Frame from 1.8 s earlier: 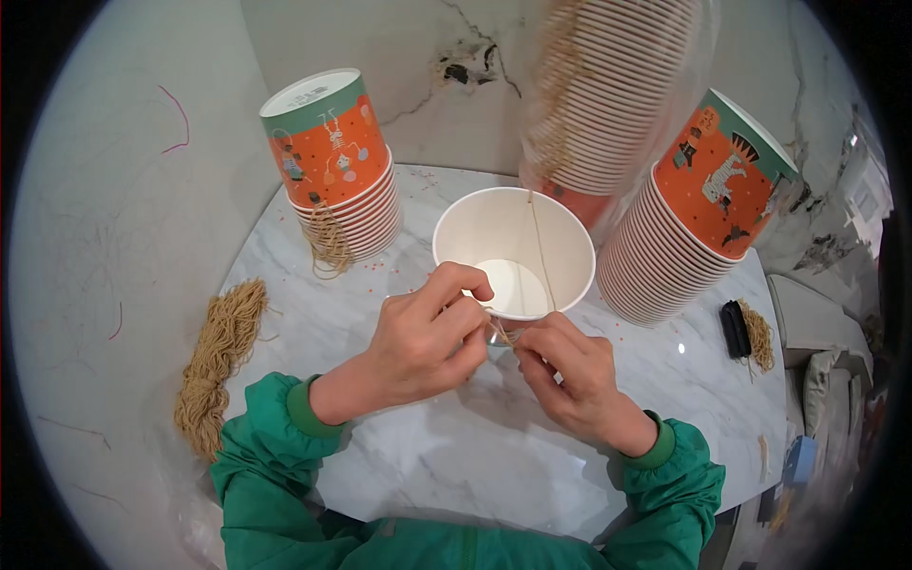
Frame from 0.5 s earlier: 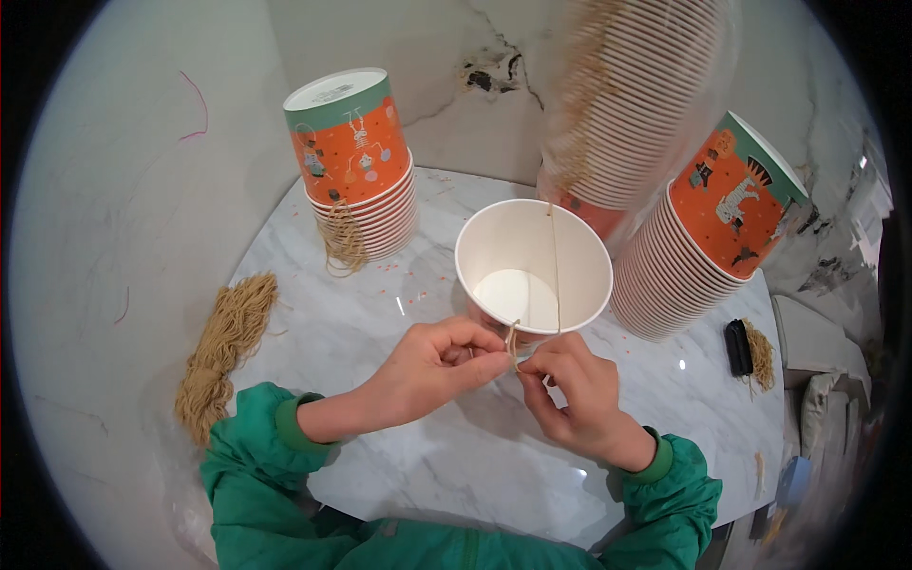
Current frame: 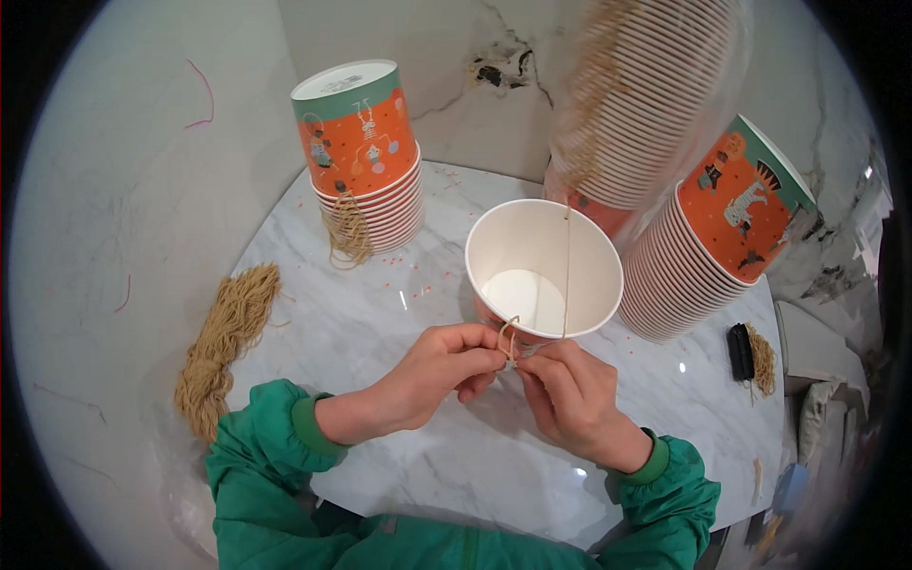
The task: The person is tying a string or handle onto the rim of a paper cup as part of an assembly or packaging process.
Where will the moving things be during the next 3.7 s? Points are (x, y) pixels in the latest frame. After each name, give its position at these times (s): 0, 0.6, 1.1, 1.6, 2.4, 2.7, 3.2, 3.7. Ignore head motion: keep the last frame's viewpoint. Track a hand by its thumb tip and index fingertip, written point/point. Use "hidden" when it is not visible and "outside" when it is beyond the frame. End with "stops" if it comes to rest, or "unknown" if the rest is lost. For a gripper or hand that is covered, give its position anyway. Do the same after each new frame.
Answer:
right hand: (526, 372)/(529, 363) (529, 375)/(531, 357) (537, 376)/(538, 369) (545, 377)/(536, 340) (538, 366)/(536, 353) (535, 370)/(536, 354) (539, 370)/(536, 356) (534, 376)/(538, 369)

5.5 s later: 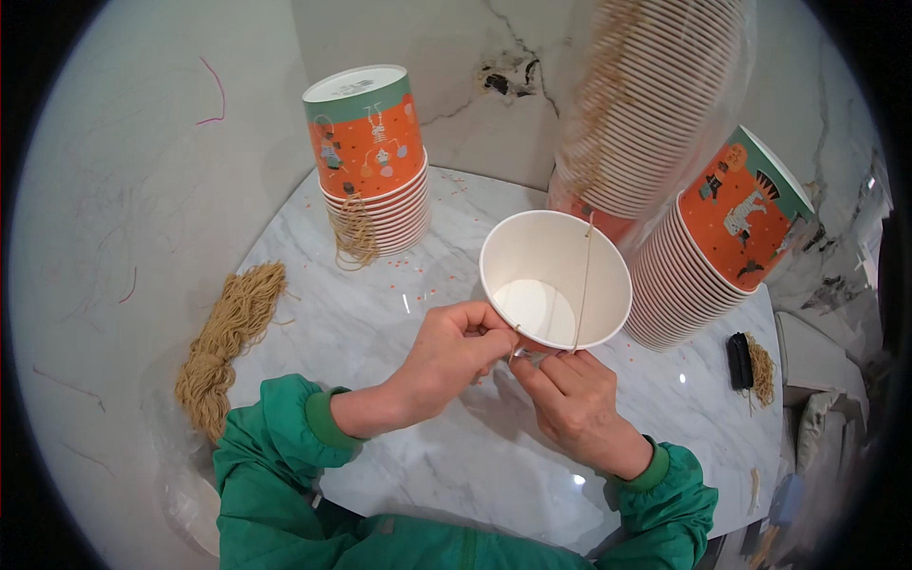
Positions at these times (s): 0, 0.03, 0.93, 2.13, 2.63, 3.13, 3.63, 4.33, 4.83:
orange and green paper cup: (554, 282) (554, 282) (556, 274) (541, 260) (539, 237) (557, 223) (550, 236) (552, 223) (532, 179)
tan twine handle: (544, 352) (544, 352) (584, 324) (550, 316) (546, 314) hidden hidden hidden hidden
left hand: (511, 339)/(508, 343) (511, 338)/(507, 343) (515, 333)/(524, 318) (467, 277)/(469, 261) (446, 273)/(455, 259) (446, 264)/(466, 246) (532, 208)/(534, 210) (509, 245)/(518, 231) (493, 233)/(500, 209)
right hand: (535, 383)/(521, 363) (536, 383)/(522, 362) (543, 370)/(545, 363) (608, 288)/(605, 276) (616, 283)/(604, 287) (609, 293)/(611, 288) (575, 317)/(582, 312) (606, 272)/(607, 262) (567, 269)/(580, 262)

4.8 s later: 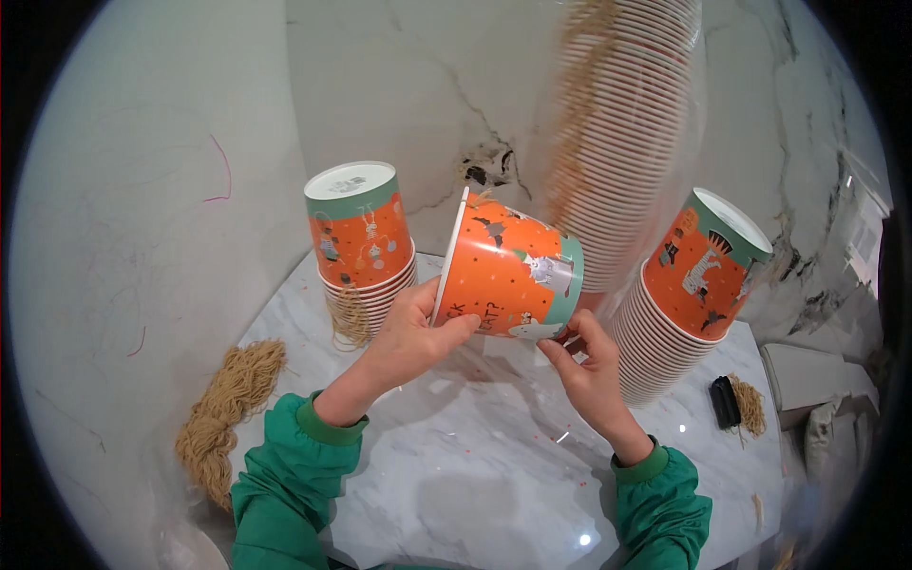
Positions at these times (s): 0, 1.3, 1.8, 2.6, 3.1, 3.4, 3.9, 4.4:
orange and green paper cup: (507, 268) (489, 261) (487, 257) (494, 261) (490, 255) stops
tan twine handle: hidden (466, 260) (470, 287) (499, 272) (473, 269) (444, 261) (420, 286) (409, 293)
left hand: (474, 319)/(479, 297) (465, 300)/(464, 257) (437, 263)/(456, 247) (454, 296)/(464, 261) (445, 276)/(458, 250) (433, 273)/(448, 243) (406, 264)/(435, 239) (400, 266)/(425, 249)
right hand: (543, 345)/(555, 337) (539, 324)/(551, 316) (542, 324)/(551, 314) (543, 324)/(556, 313) (546, 325)/(555, 315) (550, 323)/(555, 317) (579, 306)/(600, 277) (571, 290)/(554, 290)

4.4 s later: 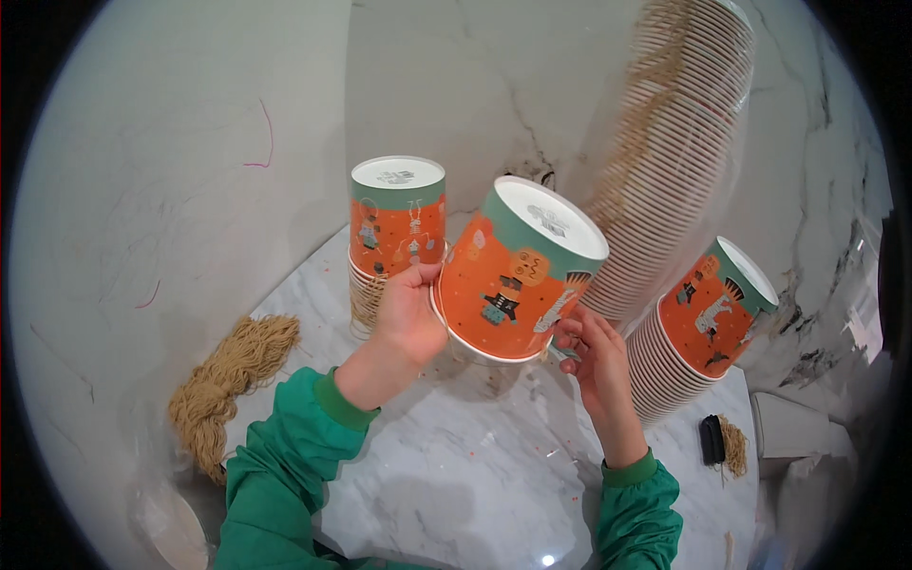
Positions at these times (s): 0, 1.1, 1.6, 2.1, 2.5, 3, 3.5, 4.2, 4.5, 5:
orange and green paper cup: (517, 271) (544, 239) (552, 243) (535, 252) (488, 273) (533, 258) (523, 242) (526, 290) (538, 283) (547, 289)
tan twine handle: (439, 292) hidden hidden hidden hidden (519, 359) (572, 337) (615, 328) (596, 349) (620, 272)
left hand: (435, 264)/(460, 253) (453, 253)/(475, 243) (470, 274)/(416, 208) (483, 300)/(465, 230) (468, 293)/(478, 271) (450, 278)/(454, 256) (434, 246)/(435, 230) (455, 269)/(453, 257) (465, 288)/(462, 269) (443, 287)/(455, 260)
right hand: (590, 313)/(573, 310) (604, 324)/(592, 315) (565, 343)/(576, 332) (570, 329)/(567, 327) (541, 340)/(526, 336) (517, 339)/(464, 354) (590, 311)/(589, 308) (667, 299)/(649, 296) (640, 296)/(623, 293) (588, 322)/(591, 309)

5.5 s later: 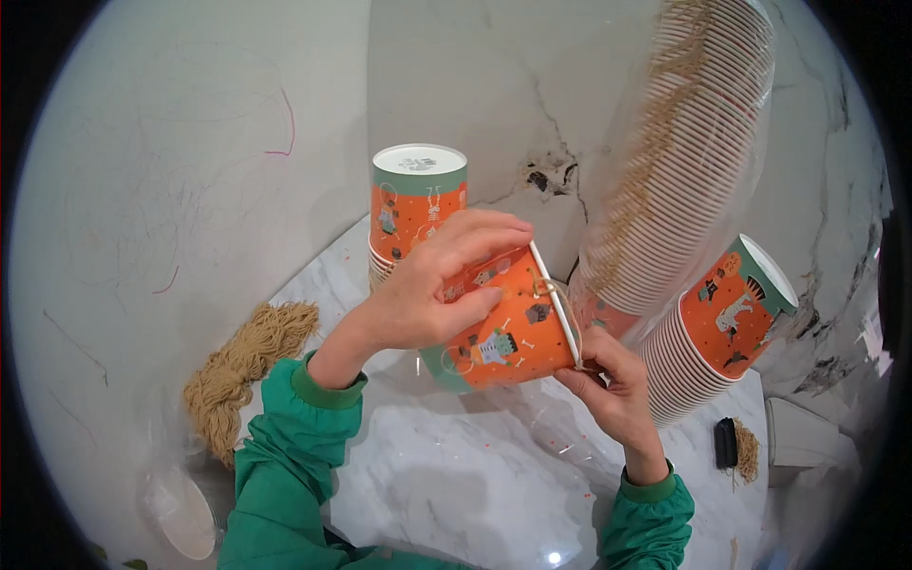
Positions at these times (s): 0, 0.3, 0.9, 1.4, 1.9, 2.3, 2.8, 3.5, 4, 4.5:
orange and green paper cup: (502, 321) (498, 333) (510, 340) (536, 272) (558, 259) (549, 263) (557, 240) (670, 256) (650, 377) (596, 417)
tan twine handle: (569, 313) (561, 318) (574, 308) (568, 293) (562, 238) (524, 201) hidden hidden (550, 350) (546, 335)
left hand: (489, 291)/(525, 246) (509, 278)/(545, 266) (504, 271)/(512, 274) (505, 268)/(514, 259) (491, 250)/(490, 240) (475, 244)/(489, 241) (470, 253)/(490, 237) (526, 278)/(511, 306) (540, 284)/(559, 317) (554, 305)/(566, 331)
right hand: (559, 372)/(572, 365) (564, 372)/(568, 355) (607, 333)/(607, 315) (602, 327)/(612, 299) (604, 319)/(584, 310) (607, 332)/(627, 295) (584, 327)/(562, 327) (679, 329)/(666, 309) (651, 326)/(629, 314) (597, 334)/(581, 343)

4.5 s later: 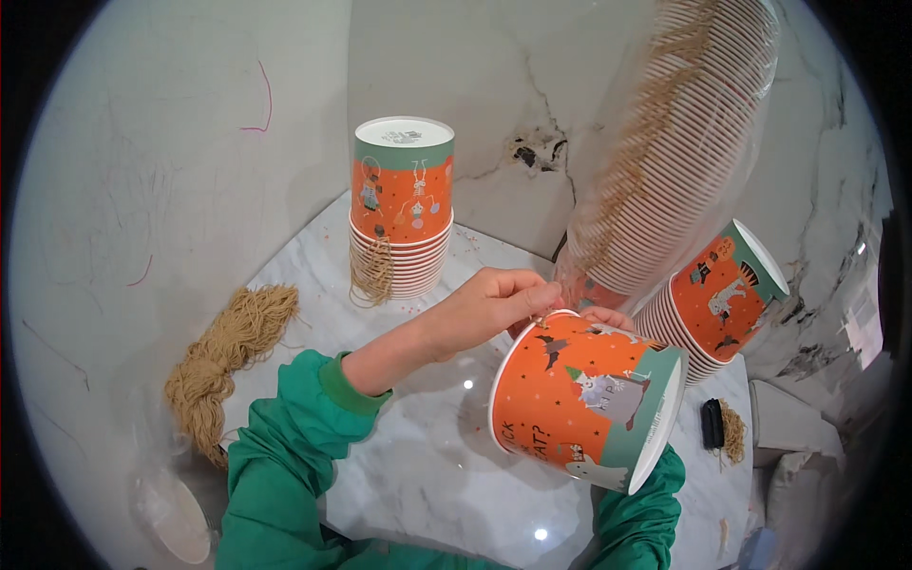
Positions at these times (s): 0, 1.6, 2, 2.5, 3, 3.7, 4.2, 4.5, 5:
orange and green paper cup: (589, 399) (608, 255) (617, 235) (541, 170) (442, 103) (413, 134) (411, 149) (410, 159) (413, 169)
tan twine handle: (539, 316) (506, 248) (513, 261) hidden hidden hidden (373, 216) (385, 225) (386, 239)
left hand: (548, 285)/(559, 312) (523, 262)/(534, 240) (532, 299)/(523, 265) (481, 211)/(445, 171) (380, 142)/(360, 108) (373, 165)/(356, 149) (378, 196)/(359, 175) (380, 199)/(360, 180) (375, 206)/(358, 191)
right hand: (587, 315)/(570, 323) (632, 301)/(620, 294) (648, 296)/(632, 284) (585, 235)/(572, 208) (497, 155)/(490, 132) (472, 164)/(459, 154) (464, 170)/(450, 166) (467, 176)/(452, 174) (467, 192)/(455, 190)

